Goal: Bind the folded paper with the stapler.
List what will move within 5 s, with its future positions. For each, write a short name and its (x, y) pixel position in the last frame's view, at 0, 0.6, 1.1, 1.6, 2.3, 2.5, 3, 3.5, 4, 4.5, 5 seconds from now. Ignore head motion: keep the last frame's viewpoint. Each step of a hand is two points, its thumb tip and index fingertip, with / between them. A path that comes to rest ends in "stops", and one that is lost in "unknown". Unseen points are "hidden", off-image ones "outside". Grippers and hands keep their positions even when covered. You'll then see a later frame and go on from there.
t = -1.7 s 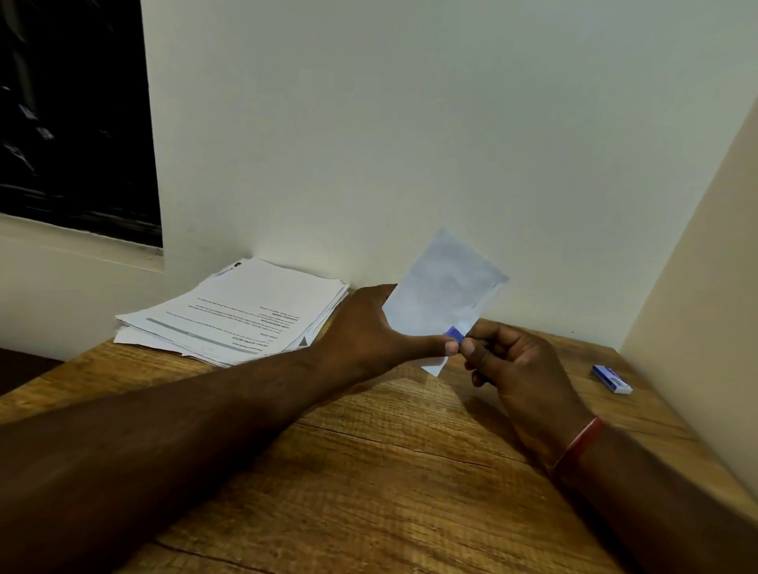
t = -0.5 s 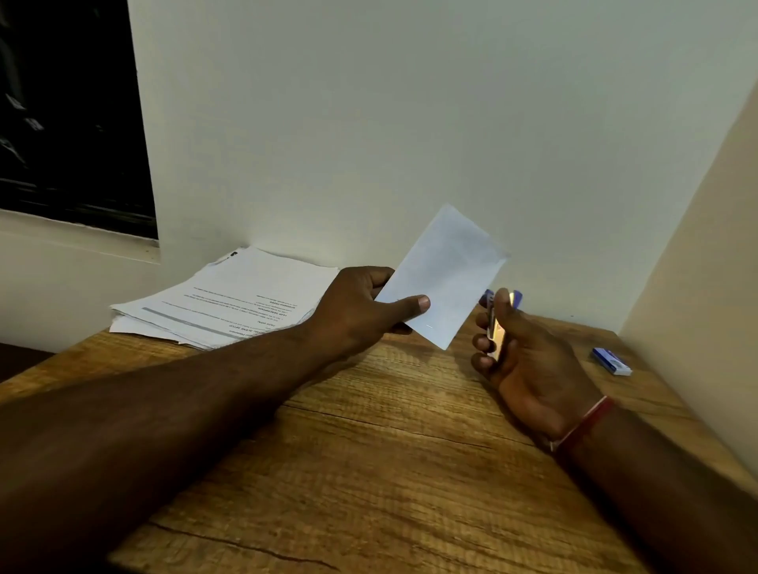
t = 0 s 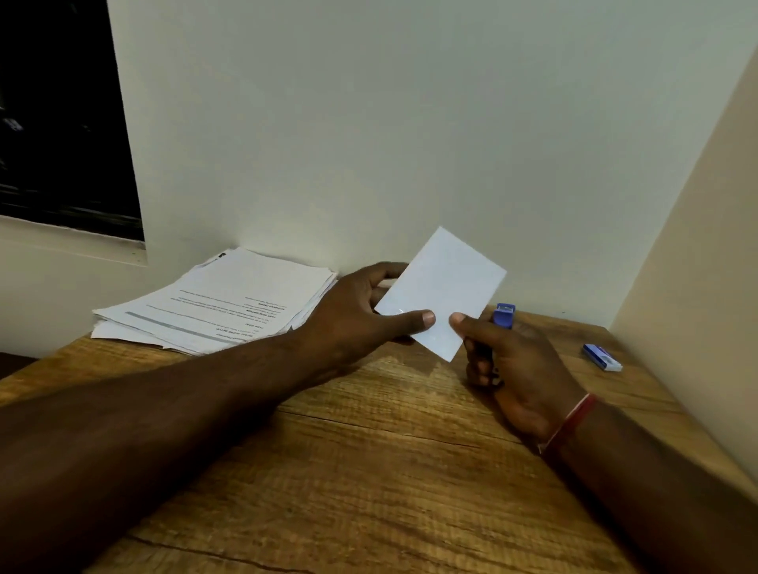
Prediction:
folded white paper: (441, 291) (459, 298) (447, 289) (445, 291) (449, 303) (455, 316) (430, 325) (426, 327) (446, 318) (441, 315) (433, 323)
small blue stapler: (501, 331) (512, 337) (508, 333) (498, 334) (494, 334) (498, 331) (476, 342) (477, 335) (504, 322) (469, 330) (482, 325)
left hand: (430, 319)/(417, 270) (415, 312)/(418, 279) (424, 304)/(421, 279) (422, 299)/(422, 305) (439, 339)/(432, 315) (434, 319)/(433, 328) (429, 319)/(423, 333) (426, 314)/(429, 312) (430, 319)/(428, 314) (437, 313)/(438, 306) (438, 310)/(441, 313)
right hand: (455, 319)/(470, 334) (471, 318)/(473, 319) (473, 300)/(476, 324) (466, 314)/(465, 327) (467, 322)/(459, 343) (468, 319)/(460, 339) (442, 327)/(452, 361) (445, 325)/(446, 346) (473, 315)/(461, 319) (441, 326)/(435, 334) (452, 312)/(444, 335)

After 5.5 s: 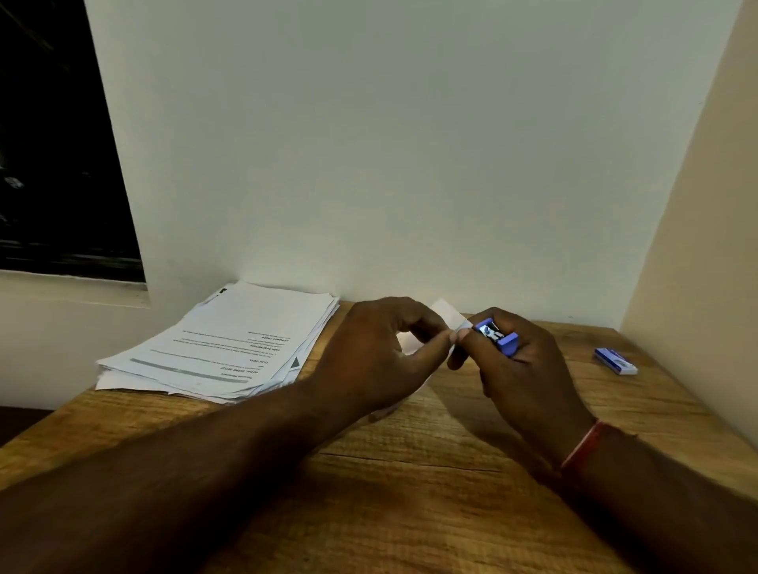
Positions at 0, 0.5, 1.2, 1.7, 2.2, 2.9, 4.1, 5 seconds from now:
folded white paper: (444, 322) (450, 324) (464, 338) (454, 304) (455, 297) (463, 295) (451, 279) (456, 279)
small blue stapler: (497, 338) (504, 338) (498, 374) (509, 366) (511, 356) (508, 355) (462, 373) (466, 363)
left hand: (446, 333)/(443, 340) (442, 340)/(443, 337) (446, 341)/(447, 335) (431, 316)/(428, 310) (443, 350)/(435, 320) (434, 339)/(431, 327) (427, 329)/(419, 311) (426, 332)/(415, 309)
right hand: (466, 325)/(460, 352) (474, 325)/(464, 349) (466, 319)/(451, 358) (471, 322)/(458, 321) (476, 318)/(474, 331) (458, 342)/(471, 347) (450, 352)/(437, 349) (457, 349)/(442, 342)

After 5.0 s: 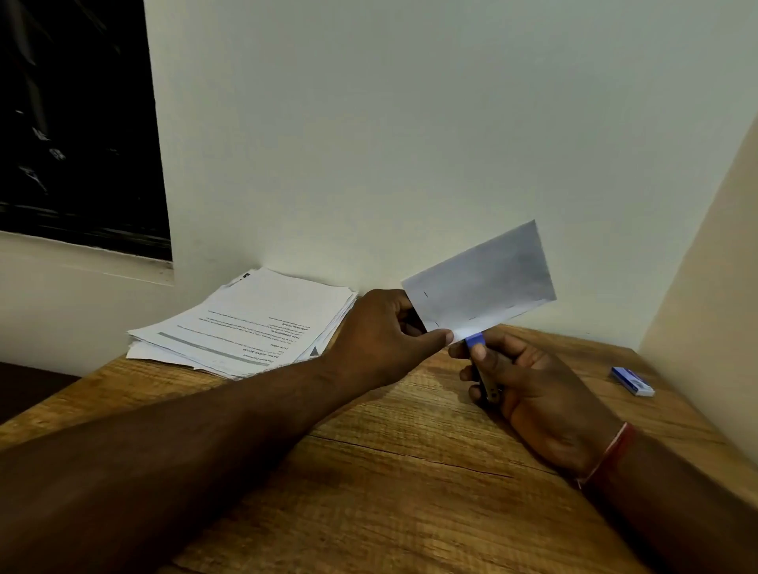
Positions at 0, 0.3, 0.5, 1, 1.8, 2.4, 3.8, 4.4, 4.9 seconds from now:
folded white paper: (481, 284) (483, 284) (474, 273) (498, 286) (451, 269) (456, 273) (476, 290) (452, 300) (458, 334)
small blue stapler: (484, 368) (478, 367) (474, 360) (482, 362) (507, 352) (485, 351) (477, 371) (524, 369) (521, 368)
left hand: (447, 334)/(437, 311) (448, 334)/(439, 308) (444, 327)/(432, 308) (457, 336)/(448, 308) (431, 325)/(421, 312) (440, 331)/(431, 313) (465, 339)/(450, 323) (422, 312)/(425, 314) (437, 310)/(446, 321)
right hand: (478, 353)/(461, 345) (469, 373)/(462, 348) (472, 375)/(465, 337) (477, 364)/(470, 343) (469, 358)/(498, 343) (486, 342)/(469, 334) (466, 363)/(471, 363) (506, 379)/(517, 367) (475, 369)/(491, 312)

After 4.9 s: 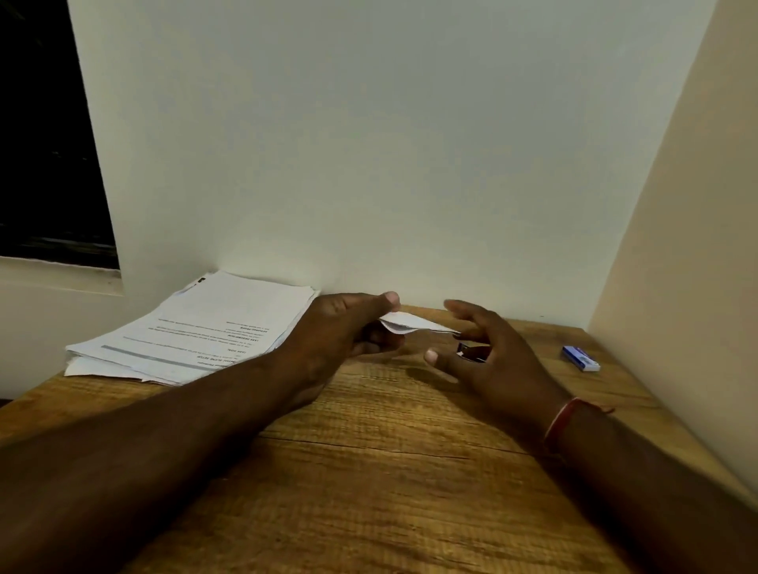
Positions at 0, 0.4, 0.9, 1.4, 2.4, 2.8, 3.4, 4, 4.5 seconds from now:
folded white paper: (412, 323) (414, 318) (410, 320) (415, 324) (414, 355) (400, 383) (413, 384) stops
small blue stapler: (474, 353) (474, 353) hidden hidden hidden hidden (468, 356) (526, 347) (536, 349)
left hand: (392, 301)/(401, 311) (410, 329)/(407, 309) (411, 308)/(413, 323) (411, 312)/(419, 328) (400, 354)/(400, 332) (392, 369)/(385, 354) (422, 403)/(419, 351) (407, 349)/(404, 318) (411, 397)/(408, 336)
right hand: (430, 356)/(445, 299) (432, 346)/(444, 310) (428, 332)/(431, 315) (439, 330)/(439, 316) (449, 346)/(453, 335) (429, 372)/(433, 360) (467, 350)/(486, 335) (518, 354)/(528, 348) (518, 344)/(566, 329)

